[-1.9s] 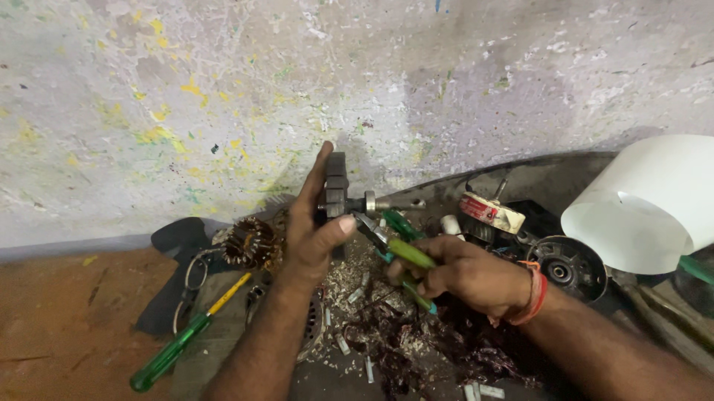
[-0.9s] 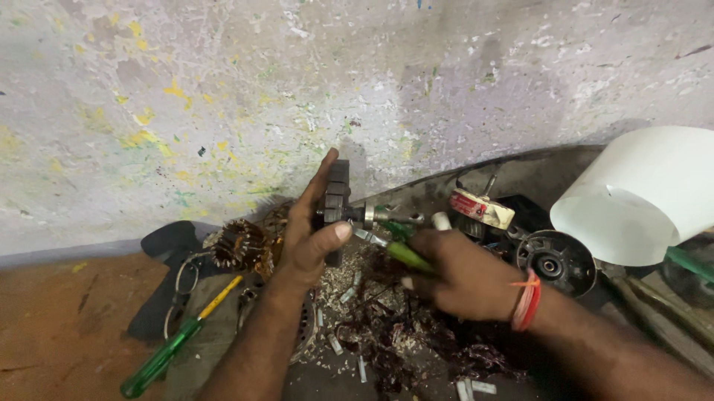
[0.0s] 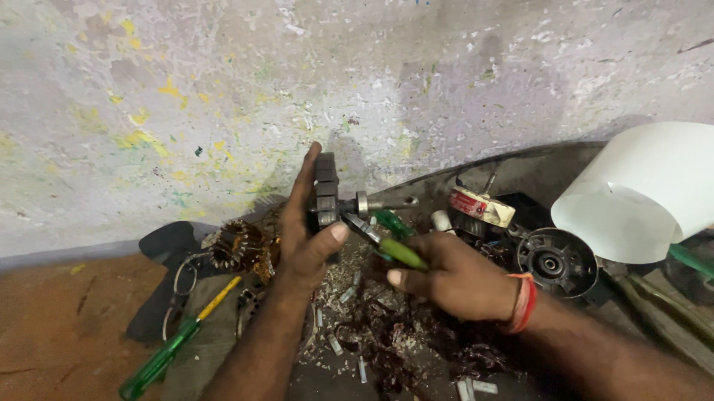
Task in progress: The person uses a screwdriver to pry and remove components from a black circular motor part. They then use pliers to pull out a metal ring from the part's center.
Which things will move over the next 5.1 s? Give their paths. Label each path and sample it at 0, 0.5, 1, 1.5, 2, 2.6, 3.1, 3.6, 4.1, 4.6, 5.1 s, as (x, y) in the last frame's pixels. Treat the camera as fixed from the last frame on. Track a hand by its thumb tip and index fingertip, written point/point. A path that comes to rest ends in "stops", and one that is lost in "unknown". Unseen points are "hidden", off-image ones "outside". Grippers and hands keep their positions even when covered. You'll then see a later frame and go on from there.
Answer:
green-handled pliers: (389, 248) (395, 252) (402, 264) (389, 246) (393, 244) (392, 248) (384, 251) (396, 236) (381, 254) (384, 244) (386, 241)
left hand: (346, 227)/(316, 148) (344, 227)/(334, 154) (325, 208)/(305, 151) (336, 217)/(310, 146) (339, 222)/(314, 147) (310, 202)/(313, 154) (336, 220)/(312, 149) (337, 207)/(312, 149) (322, 197)/(286, 154) (351, 227)/(284, 144) (339, 222)/(286, 145)
right hand: (390, 281)/(403, 283) (405, 276)/(410, 258) (418, 286)/(410, 262) (397, 285)/(386, 273) (392, 277)/(405, 275) (401, 287)/(393, 286) (400, 276)/(384, 269) (404, 264)/(394, 264) (397, 286)/(384, 278) (400, 282)/(382, 263) (397, 274)/(388, 266)

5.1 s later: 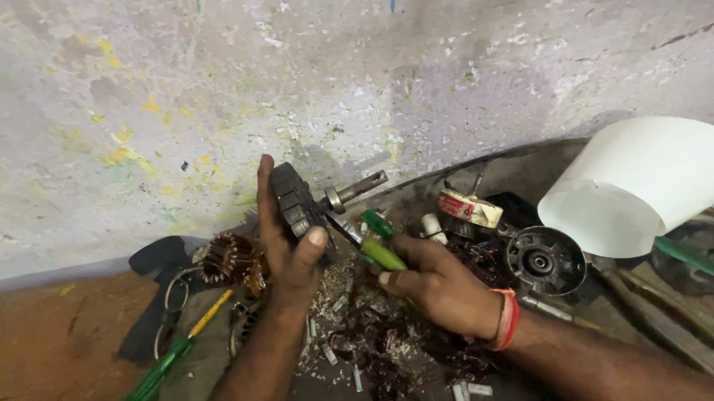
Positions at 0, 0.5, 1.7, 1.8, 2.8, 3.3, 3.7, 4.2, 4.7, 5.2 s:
black circular motor stator with shaft: (305, 211) (304, 214) (315, 214) (314, 214) (324, 218) (320, 223) (320, 226) (313, 220) (307, 212) (311, 214)
left hand: (320, 233)/(268, 159) (307, 224)/(271, 162) (317, 229)/(291, 161) (319, 229)/(293, 161) (318, 214)/(303, 164) (305, 205)/(306, 179) (290, 198)/(315, 192) (284, 196)/(304, 192) (314, 224)/(284, 162) (325, 231)/(294, 163)
right hand: (383, 282)/(375, 273) (386, 295)/(392, 273) (388, 282)/(382, 264) (390, 281)/(381, 264) (387, 284)/(396, 266) (387, 284)/(393, 256) (390, 279)/(398, 255) (385, 288)/(384, 270) (387, 287)/(374, 279) (390, 281)/(381, 279)

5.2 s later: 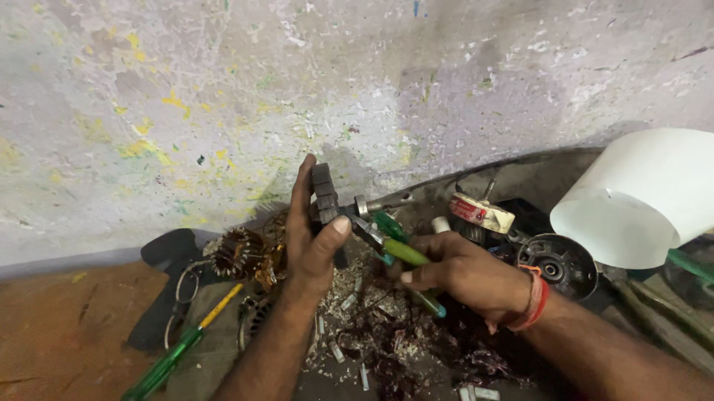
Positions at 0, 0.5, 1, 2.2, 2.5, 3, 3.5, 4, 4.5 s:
black circular motor stator with shaft: (329, 209) (333, 212) (336, 217) (391, 257) (388, 266) (392, 262) (393, 265) (397, 265) (394, 270)
green-handled pliers: (393, 254) (393, 253) (394, 246) (438, 187) (406, 191) (426, 231) (420, 239) hidden hidden
left hand: (344, 227)/(312, 158) (332, 212)/(314, 163) (323, 204)/(330, 179) (377, 238)/(374, 212) (380, 249)/(383, 204) (376, 250)/(391, 229) (371, 247)/(378, 244) (384, 242)/(384, 237) (375, 260)/(396, 240)
right hand: (403, 281)/(394, 278) (397, 274)/(395, 277) (390, 280)/(411, 264) (415, 224)/(412, 208) (394, 227)/(400, 214) (437, 257)/(434, 224) (433, 261)/(421, 205) (415, 279)/(412, 232) (416, 280)/(411, 233)

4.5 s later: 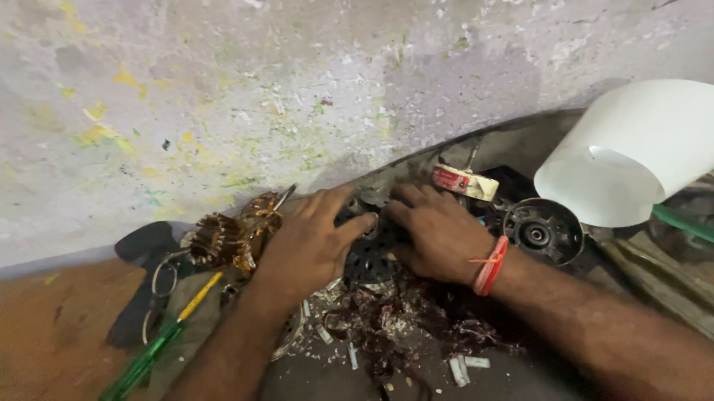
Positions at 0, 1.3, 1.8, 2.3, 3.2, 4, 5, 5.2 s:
black circular motor stator with shaft: (373, 247) (366, 249) (357, 257) (353, 258) (353, 257) (354, 258) (366, 255) (365, 255)
green-handled pliers: hidden (444, 215) (444, 215) (444, 215) (444, 215) (444, 215) (392, 225) (390, 226)
left hand: (353, 238)/(372, 216) (359, 225)/(363, 190) (355, 215)/(358, 195) (356, 211)/(358, 187) (352, 207)/(356, 186) (353, 208)/(356, 189) (357, 224)/(363, 197) (361, 217)/(365, 208)
right hand: (396, 256)/(389, 209) (382, 239)/(389, 210) (365, 234)/(375, 226) (367, 231)/(371, 220) (361, 229)/(373, 218) (363, 226)/(375, 220) (409, 240)/(405, 211) (401, 240)/(405, 214)

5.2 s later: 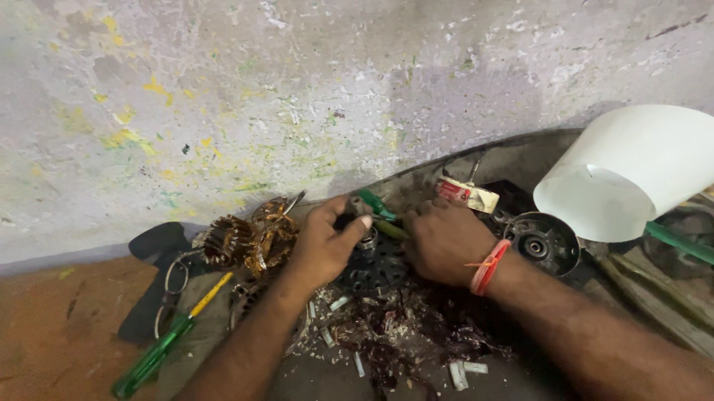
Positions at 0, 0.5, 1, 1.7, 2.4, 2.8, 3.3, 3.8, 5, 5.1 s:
green-handled pliers: (397, 232) (403, 231) (414, 219) (439, 157) (407, 193) (398, 204) (395, 212) (410, 227) (404, 227) (402, 228)
left hand: (369, 222)/(373, 214) (374, 223)/(373, 210) (360, 210)/(363, 222) (345, 196)/(355, 212) (344, 193)/(358, 202) (343, 193)/(359, 205) (340, 189)/(357, 200) (350, 199)/(362, 207) (346, 195)/(362, 204) (346, 194)/(362, 205)
right hand: (407, 246)/(411, 221) (404, 256)/(409, 191) (419, 250)/(420, 218) (425, 196)/(408, 195) (438, 204)/(423, 186) (428, 218)/(415, 195) (419, 222)/(416, 201) (412, 254)/(419, 235) (434, 249)/(437, 230) (423, 251)/(434, 232)

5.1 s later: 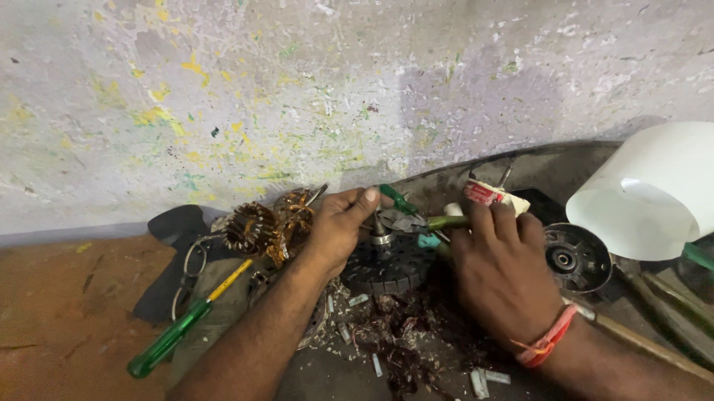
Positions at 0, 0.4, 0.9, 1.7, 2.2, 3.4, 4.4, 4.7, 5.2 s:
green-handled pliers: (433, 228) (428, 239) (436, 246) (428, 223) stops
right hand: (454, 253)/(466, 235) (448, 266)/(453, 249) (454, 287)/(445, 265) (455, 247)/(453, 220) (443, 251)/(442, 228) (456, 254)/(456, 226) (458, 251)/(447, 228) (454, 247)/(454, 222) (451, 253)/(450, 225)

